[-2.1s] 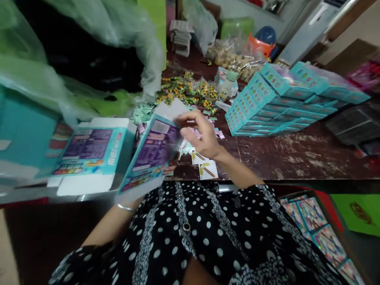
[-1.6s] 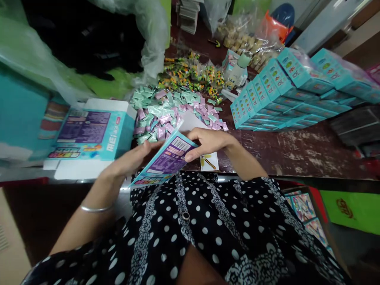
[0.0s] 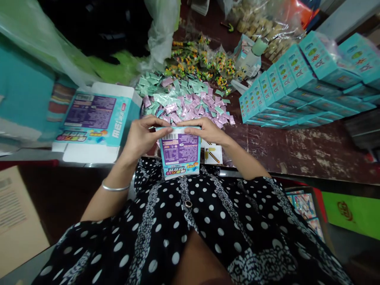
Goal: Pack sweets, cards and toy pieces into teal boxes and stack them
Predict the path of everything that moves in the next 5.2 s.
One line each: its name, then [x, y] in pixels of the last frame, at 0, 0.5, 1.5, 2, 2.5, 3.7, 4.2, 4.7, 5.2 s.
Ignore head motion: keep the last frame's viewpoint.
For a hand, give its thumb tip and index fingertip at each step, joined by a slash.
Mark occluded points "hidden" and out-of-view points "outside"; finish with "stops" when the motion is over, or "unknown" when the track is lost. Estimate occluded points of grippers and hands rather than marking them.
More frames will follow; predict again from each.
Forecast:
teal and purple carton: [180, 152] [180, 154] [152, 153] [157, 159] [156, 161] [164, 147] stops
white card with pickaxe picture: [213, 155] [213, 155] [214, 154] [215, 151] [182, 147] hidden hidden hidden hidden
left hand: [173, 128]/[168, 127] [170, 143]/[171, 133] [154, 143]/[146, 141] [160, 150]/[150, 146] [162, 147]/[157, 146] [166, 132]/[158, 138] [167, 130]/[159, 138] stops
right hand: [181, 131]/[177, 129] [188, 134]/[175, 130] [206, 157]/[208, 143] [219, 154]/[219, 156] [182, 139]/[181, 143] [202, 112]/[197, 106] [206, 104]/[205, 103] [205, 96]/[203, 95] [199, 84]/[205, 86]

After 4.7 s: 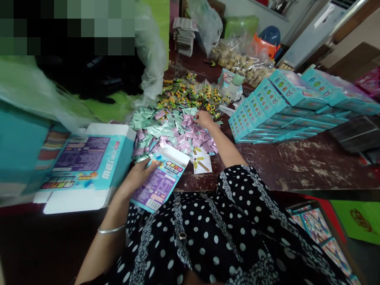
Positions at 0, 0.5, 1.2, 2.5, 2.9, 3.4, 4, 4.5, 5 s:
teal and purple carton: [160, 179] [160, 180] [159, 181] [160, 180] [160, 180] [160, 179] [159, 179] [159, 177] [153, 152]
small teal toy hammer: hidden [189, 123] [172, 154] hidden hidden hidden hidden hidden hidden
left hand: [162, 161]/[154, 168] [162, 161]/[155, 169] [162, 161]/[155, 168] [163, 161]/[154, 168] [162, 160]/[155, 168] [163, 160]/[156, 166] [164, 161]/[159, 164] [162, 158]/[158, 158] [136, 150]/[135, 142]
right hand: [196, 121]/[195, 120] [189, 115]/[195, 116] [175, 154]/[177, 153] [216, 149]/[214, 151] stops

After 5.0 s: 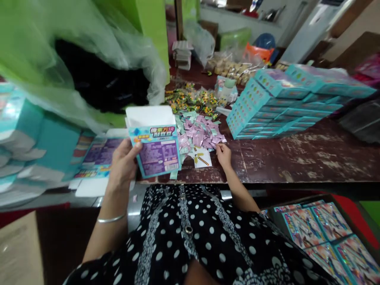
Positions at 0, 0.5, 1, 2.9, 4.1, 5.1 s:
teal and purple carton: [156, 146] [160, 151] hidden [108, 160] [123, 159] [168, 167]
black plastic pegboard piece: hidden hidden hidden hidden [124, 105] [187, 142]
left hand: [142, 143]/[142, 138] [149, 168]/[136, 149] unknown
right hand: [217, 146]/[215, 148] [216, 146]/[215, 147] [216, 146]/[215, 147] [210, 135]/[209, 136] [134, 103]/[133, 99] [188, 153]/[183, 156]

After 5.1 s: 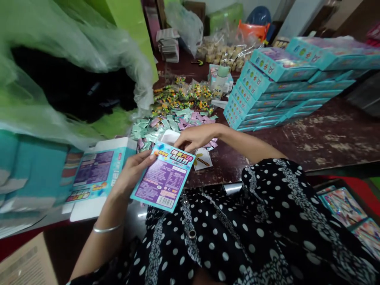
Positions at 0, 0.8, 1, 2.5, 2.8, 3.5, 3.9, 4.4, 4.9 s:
teal and purple carton: [164, 176] [183, 158] stops
left hand: [161, 155]/[162, 156] [176, 141]/[180, 146] [177, 142]/[182, 147] stops
right hand: [184, 158]/[179, 162] [166, 116]/[157, 103] [165, 111]/[158, 107] [161, 111]/[158, 110] unknown

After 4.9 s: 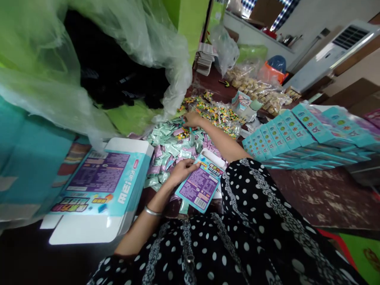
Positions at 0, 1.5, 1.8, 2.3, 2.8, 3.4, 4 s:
bunch of teal toy hammers: [180, 121] hidden [220, 128] [233, 157] stops
small teal toy hammer: hidden hidden hidden hidden hidden [183, 130] [210, 145]

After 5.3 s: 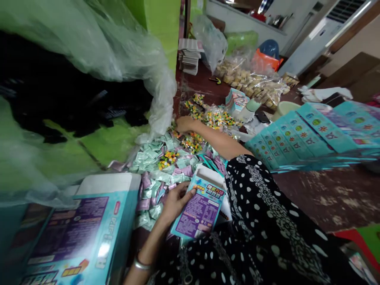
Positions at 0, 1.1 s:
right hand: [177, 129]/[179, 126] [188, 110]/[192, 100]

